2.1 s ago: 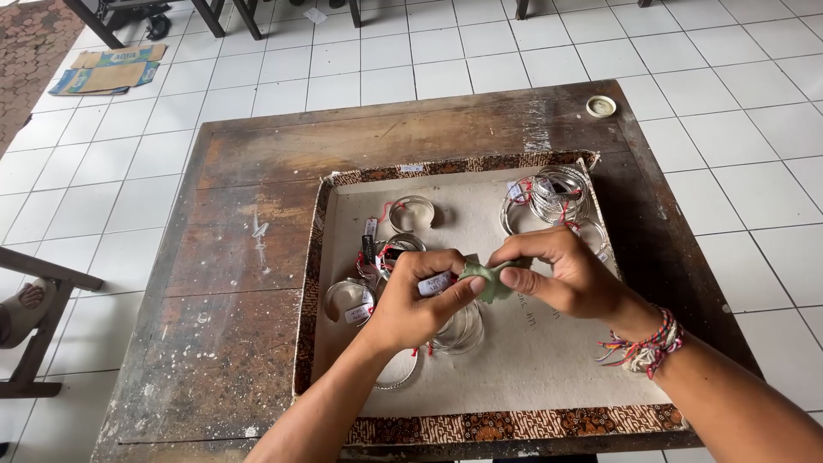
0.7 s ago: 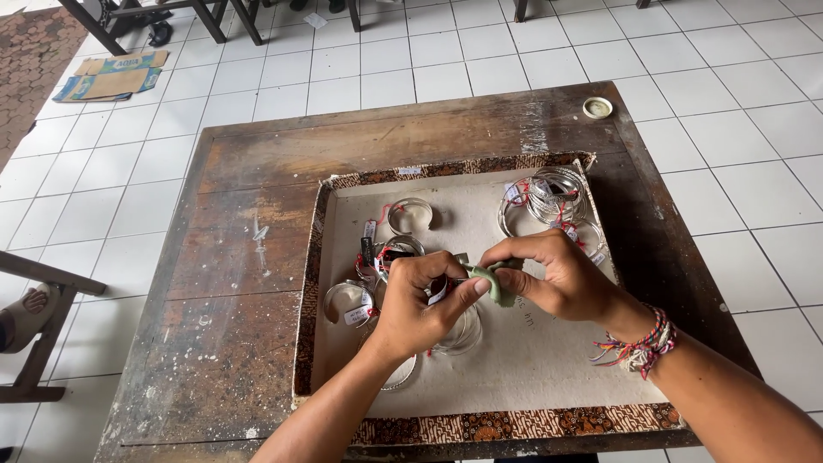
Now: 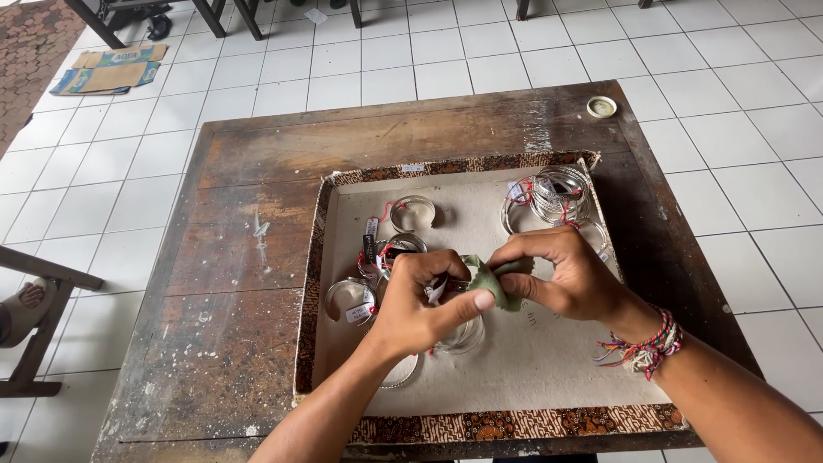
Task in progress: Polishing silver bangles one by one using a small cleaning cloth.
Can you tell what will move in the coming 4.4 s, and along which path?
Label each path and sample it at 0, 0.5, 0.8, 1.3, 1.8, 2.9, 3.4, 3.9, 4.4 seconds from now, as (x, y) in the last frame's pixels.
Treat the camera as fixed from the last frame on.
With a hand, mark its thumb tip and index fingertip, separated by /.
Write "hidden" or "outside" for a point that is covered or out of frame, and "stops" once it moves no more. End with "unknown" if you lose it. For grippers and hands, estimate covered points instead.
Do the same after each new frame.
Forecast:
green polishing cloth: (495, 282) (493, 284) (495, 282) (497, 287) (498, 304) (501, 314) (501, 315) (502, 325) (503, 315)
engraved silver cuff bangle with tag: (457, 275) (464, 270) (465, 270) (466, 272) (475, 279) (484, 285) (483, 289) (485, 289) (488, 284)
left hand: (496, 293)/(463, 294) (492, 285)/(462, 296) (489, 283)/(467, 296) (492, 290)/(464, 304) (492, 308)/(468, 312) (487, 308)/(461, 313) (484, 312)/(464, 316) (497, 320)/(468, 323) (499, 311)/(476, 320)
right hand: (493, 280)/(484, 272) (497, 276)/(482, 267) (500, 274)/(480, 265) (502, 284)/(481, 275) (504, 298)/(499, 299) (511, 298)/(518, 313) (515, 303)/(520, 318) (501, 319)/(511, 329) (502, 313)/(518, 316)

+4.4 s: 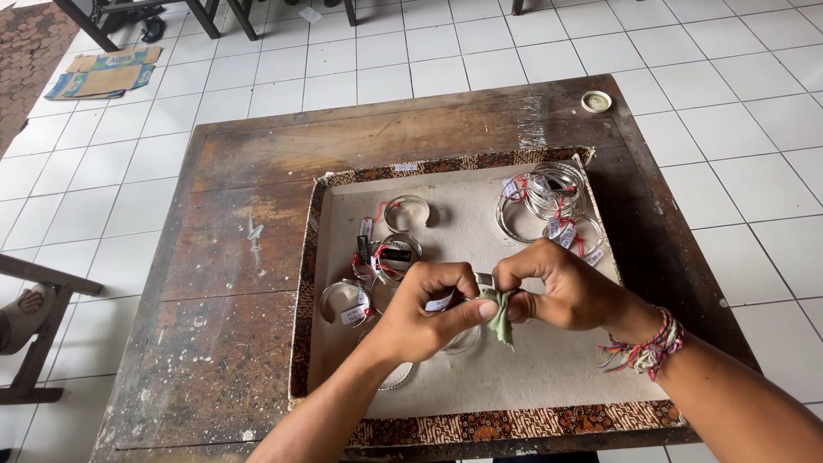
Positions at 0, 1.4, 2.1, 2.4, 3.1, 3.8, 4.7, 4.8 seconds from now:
green polishing cloth: (498, 314) (491, 301) (497, 298) (494, 299) (502, 304) (508, 297) (500, 302) (496, 308)
engraved silver cuff bangle with tag: (482, 283) (467, 279) (470, 276) (465, 279) (467, 276) (474, 278) (471, 279) (471, 292)
left hand: (493, 311)/(471, 320) (492, 302)/(483, 304) (487, 300)/(479, 304) (492, 296)/(481, 297) (494, 308)/(480, 303) (492, 307)/(492, 314) (501, 304)/(497, 303) (500, 304)/(491, 296)
right hand: (496, 312)/(512, 315) (500, 290)/(501, 304) (508, 290)/(500, 300) (501, 292)/(488, 299) (497, 295)/(495, 305) (537, 286)/(508, 285) (498, 300)/(507, 312) (493, 308)/(495, 319)

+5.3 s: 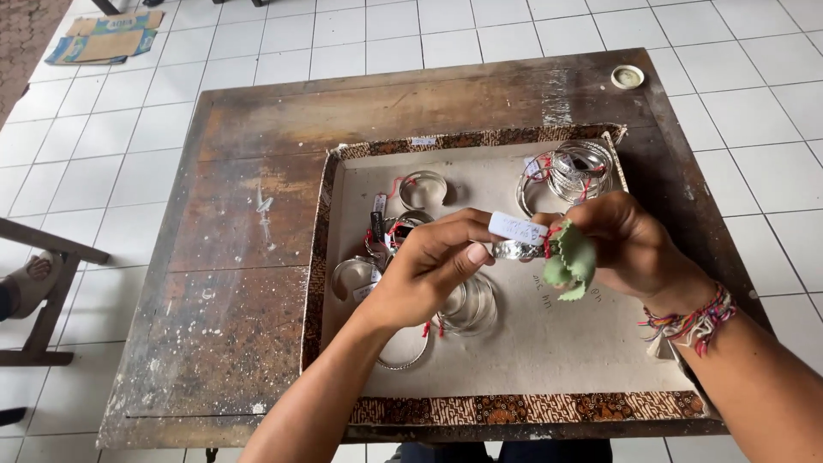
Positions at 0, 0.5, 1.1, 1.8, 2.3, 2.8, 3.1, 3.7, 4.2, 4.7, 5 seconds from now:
green polishing cloth: (568, 260) (563, 182) (516, 249) (503, 249) (508, 247) (495, 255) (507, 252) (496, 251) (512, 264) (509, 255) (505, 259)
engraved silver cuff bangle with tag: (514, 250) (484, 236) (498, 247) (511, 267) (519, 264) (522, 266) (524, 268) (521, 271) (518, 273) (532, 274) (523, 280)
left hand: (486, 250)/(511, 246) (470, 233)/(468, 260) (507, 262)/(507, 259) (517, 278)/(507, 296) (524, 285)/(510, 306) (519, 287)/(506, 307) (530, 290)/(511, 308) (524, 280)/(514, 302) (526, 287)/(514, 310) (537, 293)/(515, 312) (534, 290)/(513, 307)
right hand: (582, 243)/(576, 225) (579, 187)/(560, 191) (525, 231)/(522, 239) (532, 257)/(511, 254) (533, 239)/(515, 228) (528, 270)/(499, 264) (532, 240)/(512, 227) (512, 265)/(502, 255) (523, 269)/(512, 255) (533, 242)/(510, 233) (533, 264)/(512, 249)

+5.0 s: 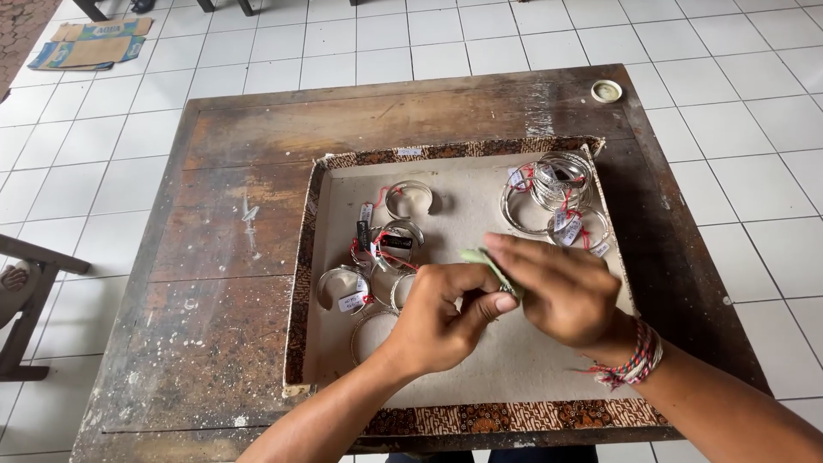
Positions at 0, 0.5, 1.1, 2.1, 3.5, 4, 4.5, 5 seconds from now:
green polishing cloth: (487, 265) (487, 255) (496, 263) (500, 259) (506, 256) (500, 241) (507, 237) (498, 241)
engraved silver cuff bangle with tag: (505, 286) (503, 274) (507, 285) (497, 275) (514, 291) (494, 267) (501, 275) (506, 280)
left hand: (516, 296)/(496, 312) (510, 286)/(496, 304) (512, 293)/(500, 310) (505, 286)/(510, 313) (520, 305)/(516, 328) (501, 277)/(503, 305) (518, 292)/(511, 308) (514, 299)/(514, 309)
right hand: (515, 270)/(494, 255) (515, 258)/(493, 244) (518, 254)/(496, 241) (532, 243)/(499, 239) (523, 239)/(509, 225) (514, 228)/(507, 223) (518, 232)/(507, 237) (505, 239)/(506, 253)

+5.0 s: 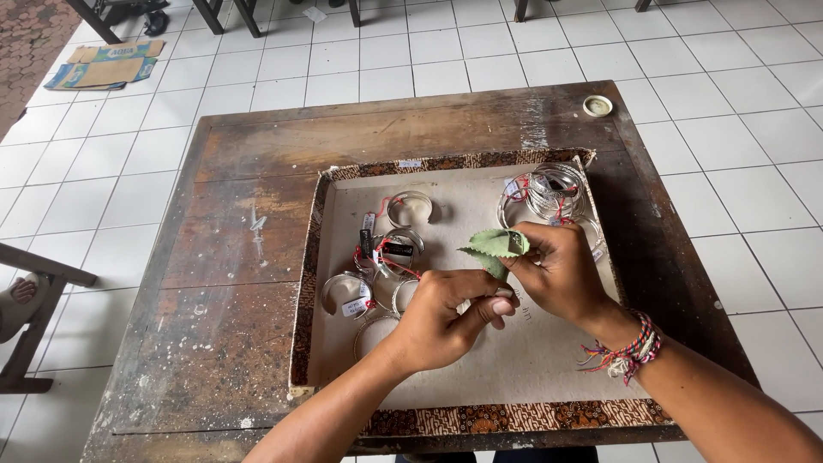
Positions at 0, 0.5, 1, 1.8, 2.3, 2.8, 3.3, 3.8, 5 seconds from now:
right hand: (502, 245)/(503, 259) (503, 243)/(499, 253) (512, 236)/(497, 231) (499, 256)/(489, 260) (503, 240)/(500, 251) (504, 242)/(502, 249) (497, 244)/(494, 249) (502, 249)/(493, 238) (517, 248)/(505, 233)

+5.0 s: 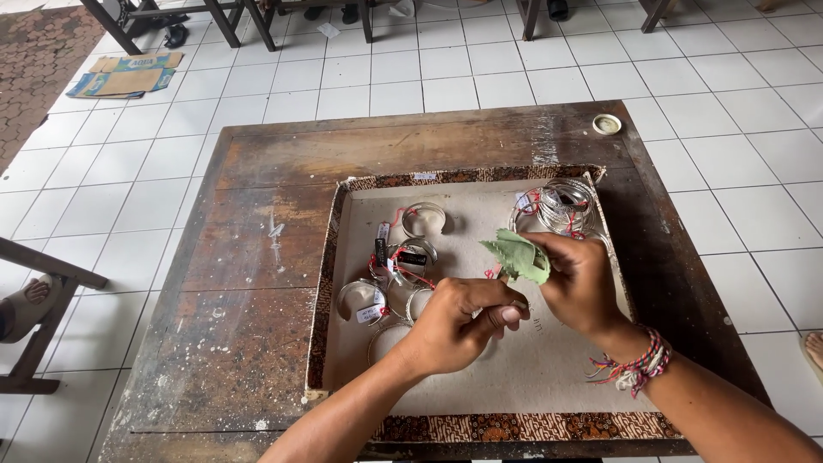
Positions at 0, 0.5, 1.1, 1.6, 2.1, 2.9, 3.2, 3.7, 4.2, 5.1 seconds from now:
green polishing cloth: (518, 256) (518, 248) (520, 247) (518, 252) (514, 256) (511, 250) (516, 257) (514, 248) (519, 260) (490, 289)
engraved silver cuff bangle with tag: (513, 293) (512, 287) (516, 288) (518, 288) (517, 286) (517, 285) (522, 291) (516, 281) (488, 254) (488, 271)
left hand: (521, 305)/(523, 318) (526, 301)/(518, 295) (521, 298)/(517, 300) (519, 304)/(515, 309) (520, 302)/(513, 312) (509, 295)/(505, 304) (518, 301)/(510, 311) (510, 292)/(509, 298) (487, 270)/(491, 279) (482, 295)/(491, 297)
right hand: (529, 259)/(517, 245) (521, 253)/(511, 245) (541, 240)/(520, 231) (539, 243)/(520, 229) (538, 241)/(518, 238) (516, 251)/(514, 266) (548, 255)/(521, 233) (510, 251)/(510, 242) (531, 244)/(534, 252) (492, 295)/(508, 293)

